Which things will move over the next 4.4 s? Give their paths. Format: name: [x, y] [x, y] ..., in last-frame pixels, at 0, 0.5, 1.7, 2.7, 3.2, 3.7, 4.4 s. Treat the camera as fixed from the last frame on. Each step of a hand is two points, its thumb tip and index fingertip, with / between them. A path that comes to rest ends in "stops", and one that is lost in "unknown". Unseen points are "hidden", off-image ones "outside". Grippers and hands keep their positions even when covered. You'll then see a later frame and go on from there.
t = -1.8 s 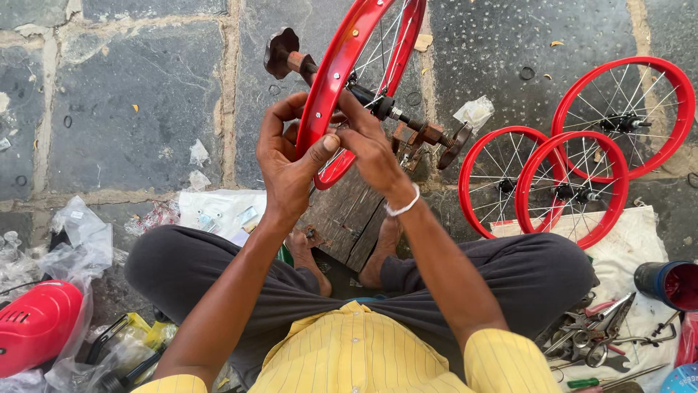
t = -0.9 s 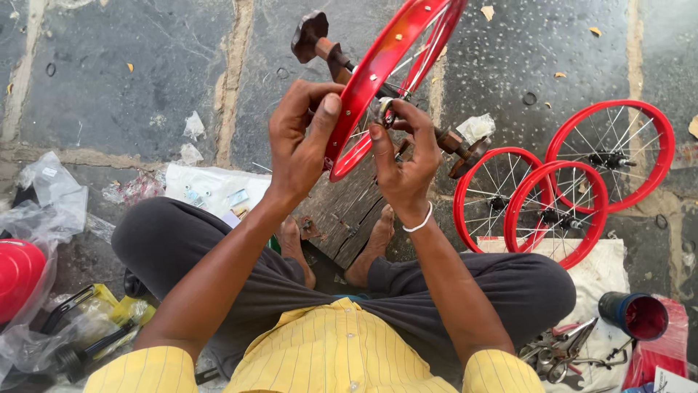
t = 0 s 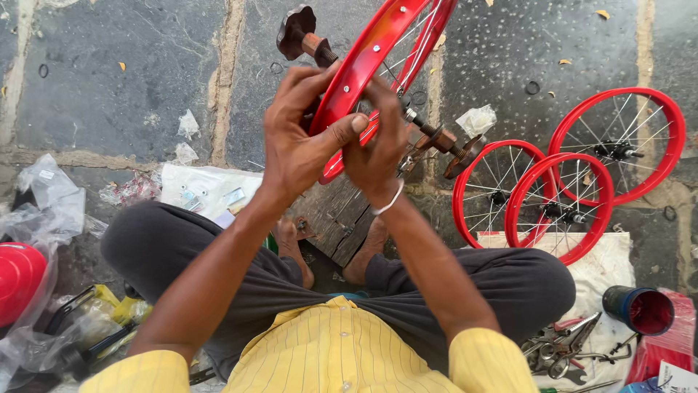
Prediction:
red spoked bicycle wheel: [384, 76] [368, 80] [377, 99] [354, 89] [376, 96] [363, 95] [380, 67]
small round metal spoke wrench: [365, 109] [391, 114] hidden hidden [388, 132] [360, 158] hidden
left hand: [366, 118]/[350, 72] [338, 109]/[340, 84] [337, 177]/[326, 151] [358, 127]/[323, 87] [346, 171]/[332, 156] [335, 173]/[308, 133] [354, 125]/[334, 90]
right hand: [349, 103]/[368, 77] [377, 131]/[391, 121] [391, 146]/[389, 138] [387, 151]/[388, 135] [392, 148]/[389, 138] [355, 172]/[361, 159] [352, 111]/[341, 64]

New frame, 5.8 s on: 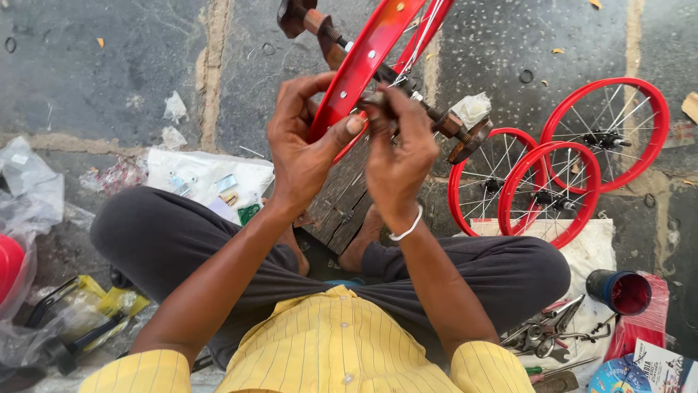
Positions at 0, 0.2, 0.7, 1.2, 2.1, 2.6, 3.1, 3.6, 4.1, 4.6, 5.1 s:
red spoked bicycle wheel: [382, 63] [388, 60] [395, 57] [390, 55] [386, 53] [374, 82] [372, 72] [372, 72] [372, 72] [372, 72] [368, 64]
small round metal spoke wrench: [374, 104] [386, 73] [386, 80] [386, 78] [387, 74] [452, 80] [410, 191] [399, 195] [423, 221] [439, 172] [418, 169]
left hand: [361, 120]/[337, 78] [357, 126]/[338, 85] [360, 128]/[339, 90] [358, 130]/[340, 90] [358, 127]/[347, 95] [319, 119]/[332, 104] [277, 122]/[296, 126] [368, 98]/[359, 79] [421, 91]/[404, 92] [425, 92]/[413, 87] [430, 91]/[416, 84]
right hand: [373, 106]/[386, 87] [381, 74]/[387, 50] [381, 85]/[394, 75] [392, 57]/[364, 69] [387, 76]/[381, 59] [448, 91]/[450, 88] [408, 197]/[407, 193] [395, 202]/[395, 200] [422, 227]/[422, 227] [437, 181]/[434, 173] [395, 176]/[416, 176]

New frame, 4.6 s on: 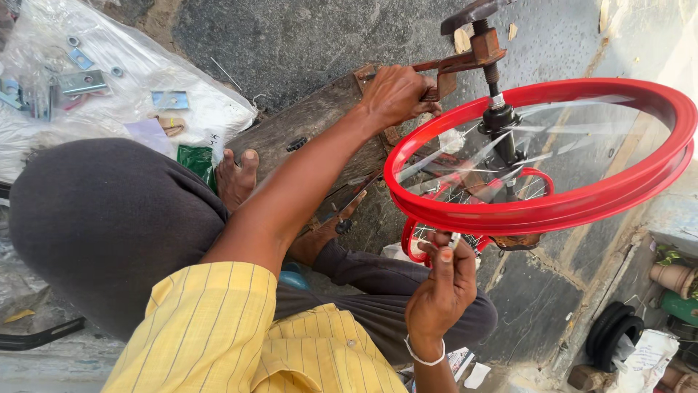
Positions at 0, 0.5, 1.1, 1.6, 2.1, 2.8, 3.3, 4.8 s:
red spoked bicycle wheel: [523, 151] [513, 149] [512, 144] [507, 149] [511, 150] [503, 147] [506, 149] [493, 156]
small round metal spoke wrench: [453, 242] [453, 248] [428, 232] [548, 271] [414, 225] [464, 248] hidden [475, 195]
left hand: [439, 113]/[429, 99] [442, 115]/[431, 95] [443, 114]/[427, 96] [448, 113]/[431, 95] [444, 111]/[429, 94] [441, 109]/[425, 95] [432, 112]/[415, 94] [483, 194]/[463, 178]
right hand: [449, 251]/[444, 237] [426, 242]/[441, 247] [410, 208]/[421, 213] [542, 259]/[532, 265] [399, 206]/[413, 199] [450, 227]/[457, 252] [375, 188]/[387, 177] [459, 197]/[497, 189]

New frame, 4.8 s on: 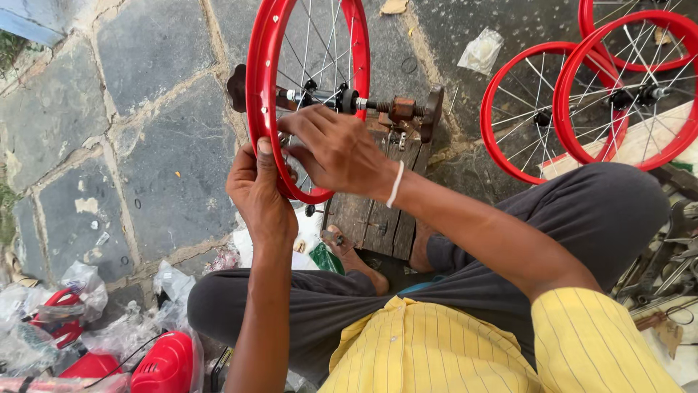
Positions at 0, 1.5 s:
red spoked bicycle wheel: [310, 93] [295, 98]
small round metal spoke wrench: [286, 142] [273, 121]
left hand: [260, 146]/[271, 143] [250, 137]/[256, 136]
right hand: [287, 152]/[284, 125] [272, 139]/[260, 108]

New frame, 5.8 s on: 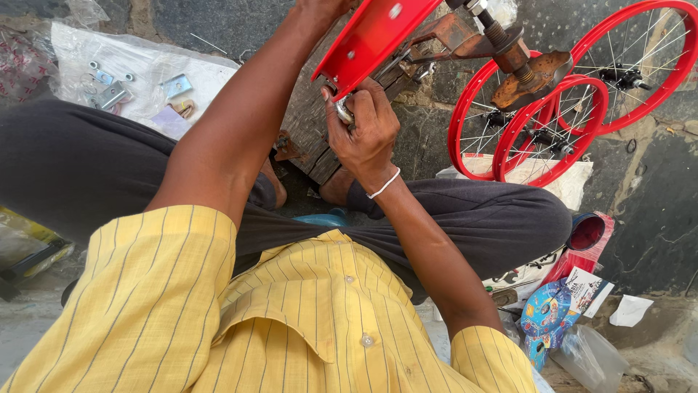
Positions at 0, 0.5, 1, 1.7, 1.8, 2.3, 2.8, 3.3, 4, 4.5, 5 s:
red spoked bicycle wheel: [382, 31] [376, 31] [385, 15] outside outside outside outside outside outside outside outside
small round metal spoke wrench: [346, 110] [358, 116] [358, 108] [443, 1] outside outside [382, 60] hidden hidden hidden [396, 11]
right hand: [325, 93]/[344, 99] [329, 99]/[363, 126] [338, 109]/[356, 93] [413, 18]/outside [418, 32]/outside outside [379, 76]/[384, 51] [397, 29]/[404, 11] [403, 28]/[405, 9] [405, 33]/[409, 13] [401, 29]/[403, 13]

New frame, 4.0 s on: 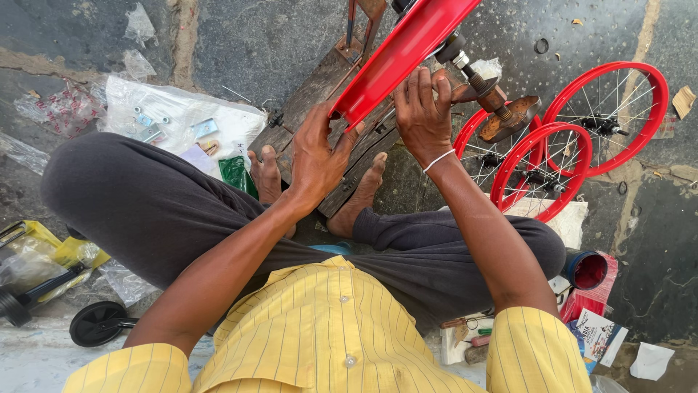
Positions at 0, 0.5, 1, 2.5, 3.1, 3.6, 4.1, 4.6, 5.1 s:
red spoked bicycle wheel: [406, 46] [411, 41] [402, 43] [458, 12] [442, 10] outside [420, 24] [391, 35] [391, 35]
small round metal spoke wrench: hidden hidden [398, 78] [414, 41] [462, 3] outside outside [395, 94] [403, 76]
left hand: [361, 126]/[344, 97] [382, 107]/[355, 64] [358, 123]/[341, 99] [410, 29]/[398, 18] outside [423, 4]/[411, 9] outside [283, 57]/[303, 68] [319, 92]/[327, 100]
right hand: [405, 90]/[406, 76] [407, 94]/[409, 79] [404, 91]/[405, 79] [400, 33]/[417, 8] [448, 12]/outside [456, 6]/outside [493, 13]/[482, 12] [394, 103]/[399, 95] [401, 80]/[401, 75]

